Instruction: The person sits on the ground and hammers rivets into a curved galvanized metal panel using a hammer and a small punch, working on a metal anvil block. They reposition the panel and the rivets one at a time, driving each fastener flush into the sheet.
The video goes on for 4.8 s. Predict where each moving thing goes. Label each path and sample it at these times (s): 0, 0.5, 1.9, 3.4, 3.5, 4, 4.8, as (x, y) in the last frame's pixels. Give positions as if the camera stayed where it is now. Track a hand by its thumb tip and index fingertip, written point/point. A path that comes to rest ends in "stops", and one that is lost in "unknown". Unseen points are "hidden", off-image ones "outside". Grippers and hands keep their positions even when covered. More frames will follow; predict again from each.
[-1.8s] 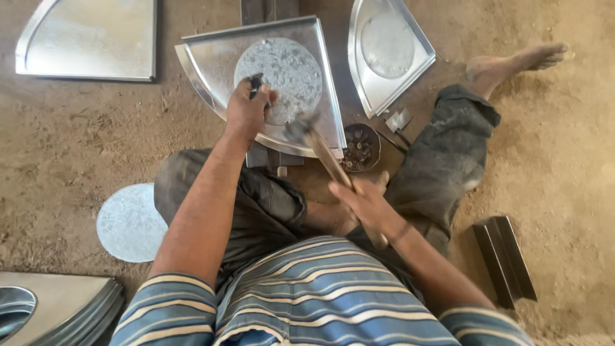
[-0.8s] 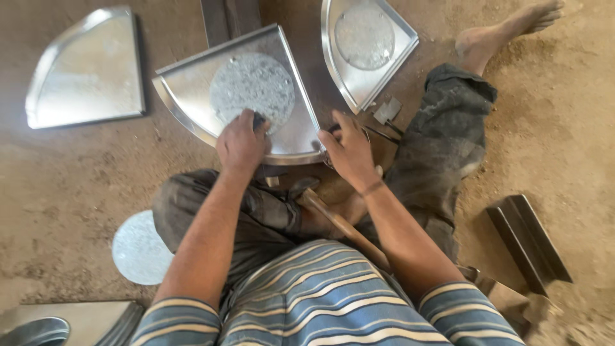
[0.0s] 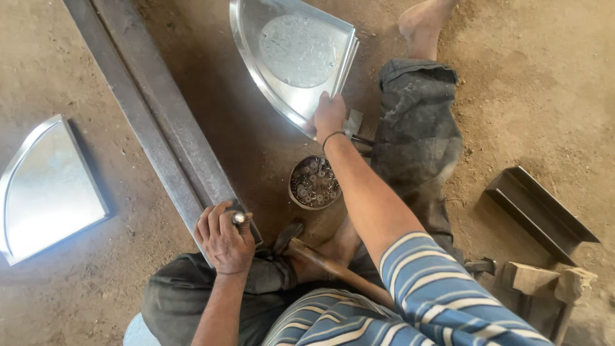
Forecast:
small steel punch: (238, 219) (234, 211) (84, 190) hidden hidden hidden (200, 277)
quarter-circle metal panel with riveted disc: (296, 58) (294, 62) (298, 45) stops
quarter-circle metal panel: (50, 192) (50, 192) (34, 182) (164, 156) (163, 156) (194, 141) (182, 206)
left hand: (247, 213)/(234, 211) (242, 207)/(229, 204) (82, 190)/(84, 194) (200, 190)/(208, 197) (202, 194)/(217, 193) (237, 174)/(250, 184) (194, 266)/(204, 258)
right hand: (325, 87)/(323, 94) (322, 99)/(325, 93) (213, 201)/(214, 190) (231, 181)/(236, 184) (238, 181)/(243, 181) (273, 162)/(281, 164) (324, 136)/(322, 127)

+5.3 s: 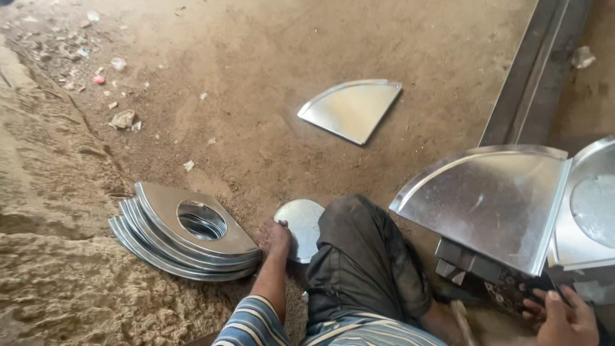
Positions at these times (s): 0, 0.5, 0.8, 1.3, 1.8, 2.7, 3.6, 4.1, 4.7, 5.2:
small steel punch: (282, 225) (271, 176) (362, 190) (420, 207) (449, 202) (436, 204) (435, 208) (436, 211) (442, 208) (397, 238)
quarter-circle metal panel: (492, 205) (492, 205) (492, 205) (497, 195) (496, 196) (498, 197) (501, 201) (501, 201) (508, 199) (492, 206)
round galvanized metal disc: (301, 229) (322, 184) (435, 222) (485, 194) (498, 203) (492, 202) (493, 204) (494, 205) (501, 202) (495, 205)
left hand: (285, 219)/(270, 219) (288, 171)/(287, 172) (386, 188)/(386, 188) (430, 205)/(430, 188) (453, 205)/(466, 190) (448, 210)/(449, 194) (447, 213)/(449, 197) (450, 215)/(452, 199) (455, 214)/(457, 196) (419, 236)/(408, 233)
right hand: (553, 294)/(564, 292) (523, 280)/(516, 268) (473, 269)/(466, 245) (526, 258)/(516, 233) (497, 252)/(521, 232) (504, 256)/(514, 244) (511, 258)/(515, 247) (515, 260)/(516, 250) (533, 271)/(546, 261) (539, 301)/(536, 293)

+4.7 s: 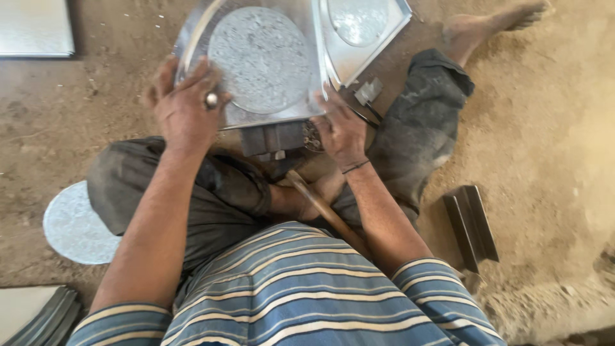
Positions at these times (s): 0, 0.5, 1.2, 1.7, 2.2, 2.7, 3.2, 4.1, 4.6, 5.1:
wooden-handled hammer: (319, 204) (319, 204) (319, 204) (319, 204) (319, 204) (319, 204) (319, 204) (319, 204) (315, 196) (332, 173)
small steel punch: (211, 100) (186, 169) (198, 167) (200, 165) hidden hidden hidden hidden (250, 177) (260, 71)
quarter-circle metal panel: (258, 58) (249, 74) (249, 74) (249, 74) (249, 74) (248, 69) (251, 50) (255, 67) (255, 66) (258, 56)
round galvanized metal disc: (258, 61) (256, 67) (256, 67) (256, 67) (256, 67) (257, 63) (263, 41) (262, 63) (261, 62) (270, 54)
small metal rivet: hidden hidden hidden hidden (333, 136) (299, 147) hidden hidden hidden hidden
left hand: (228, 98)/(216, 76) (208, 150)/(193, 155) (215, 150)/(199, 152) (215, 148)/(201, 153) (229, 151)/(225, 128) (239, 121)/(253, 109) (233, 95)/(257, 80) (229, 133)/(253, 100) (237, 164)/(249, 158) (272, 88)/(274, 59)
right hand: (315, 116)/(319, 101) (333, 129)/(329, 124) (334, 134)/(332, 132) (316, 120)/(319, 123) (336, 136)/(337, 132) (303, 148)/(303, 145) (281, 110)/(285, 106) (311, 128)/(311, 138) (328, 215)/(331, 205) (335, 199)/(330, 206)

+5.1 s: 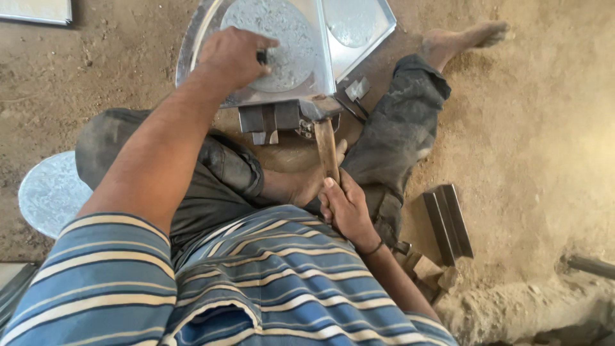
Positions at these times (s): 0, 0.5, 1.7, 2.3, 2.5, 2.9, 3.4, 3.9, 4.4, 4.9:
wooden-handled hammer: (328, 154) (314, 116) (332, 112) (313, 129) (343, 147) (348, 165) (545, 222) (414, 105) (321, 45) (317, 40)
small steel punch: (261, 58) (266, 67) (264, 73) (262, 70) (259, 55) (276, 65) (271, 55) (253, 64) (251, 72) (251, 77)
quarter-circle metal panel: (261, 43) (261, 51) (262, 61) (263, 47) (263, 45) (263, 40) (263, 44) (264, 48) stops
round galvanized metal disc: (274, 40) (270, 44) (270, 55) (268, 42) (272, 44) (271, 40) (270, 41) (270, 45) stops
left hand: (272, 74)/(276, 49) (270, 77)/(267, 59) (272, 76)/(271, 60) (266, 70)/(273, 53) (274, 62)/(264, 46) (291, 78)/(291, 67) (287, 63)/(286, 54) (269, 105)/(260, 49) (262, 103)/(264, 59) (262, 107)/(267, 66)
right hand: (328, 179)/(323, 187) (317, 141)/(315, 148) (326, 132)/(318, 148) (319, 146)/(315, 165) (346, 173)/(339, 188) (348, 185)/(339, 199) (614, 265)/(580, 246) (370, 147)/(384, 153) (304, 83)/(321, 73) (302, 79)/(319, 81)

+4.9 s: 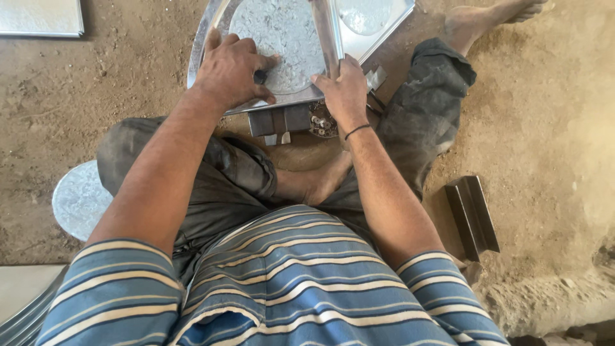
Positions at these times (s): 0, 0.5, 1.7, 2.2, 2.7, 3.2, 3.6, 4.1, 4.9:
wooden-handled hammer: (326, 34) (355, 132) (405, 130) (339, 143) (340, 138) (336, 139) (334, 135) (318, 130) (487, 74)
small steel punch: (259, 76) (289, 67) (287, 75) (258, 72) (256, 77) (253, 79) (255, 77) stops
left hand: (273, 105)/(275, 63) (297, 80)/(293, 69) (297, 88)/(299, 71) (269, 82)/(256, 70) (264, 91)/(256, 69) (263, 90)/(256, 65) (262, 89)/(259, 68) stops
right hand: (312, 74)/(330, 75) (341, 160)/(345, 164) (375, 165)/(361, 161) (343, 169)/(336, 178) (338, 159)/(336, 169) (330, 159)/(332, 168) (332, 155)/(331, 164) (330, 151)/(326, 155) (430, 139)/(399, 142)

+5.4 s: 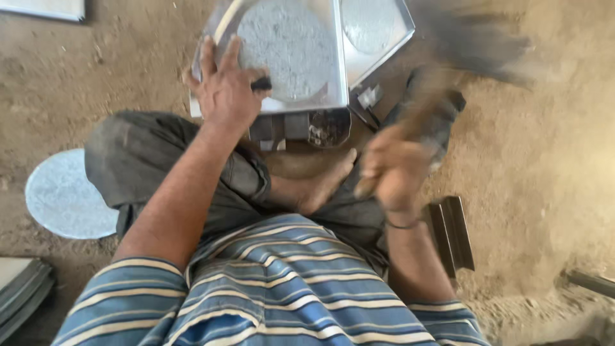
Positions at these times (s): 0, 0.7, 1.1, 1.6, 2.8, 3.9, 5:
wooden-handled hammer: (428, 101) (356, 125) (373, 139) (323, 139) (323, 138) (359, 115) (373, 140)
small steel punch: (261, 84) (261, 82) (261, 82) (258, 83) (257, 82) (254, 82) (278, 63)
left hand: (265, 93)/(263, 74) (266, 92)/(264, 74) (265, 91)/(264, 73) (260, 95)/(262, 77) (248, 92)/(260, 77) (243, 89)/(259, 75) (292, 74)/(290, 64)
right hand: (380, 147)/(364, 157) (342, 159)/(346, 171) (339, 167)/(342, 169) (344, 148)/(335, 164) (334, 151)/(333, 163) (356, 145)/(352, 153) (325, 140)/(334, 145)

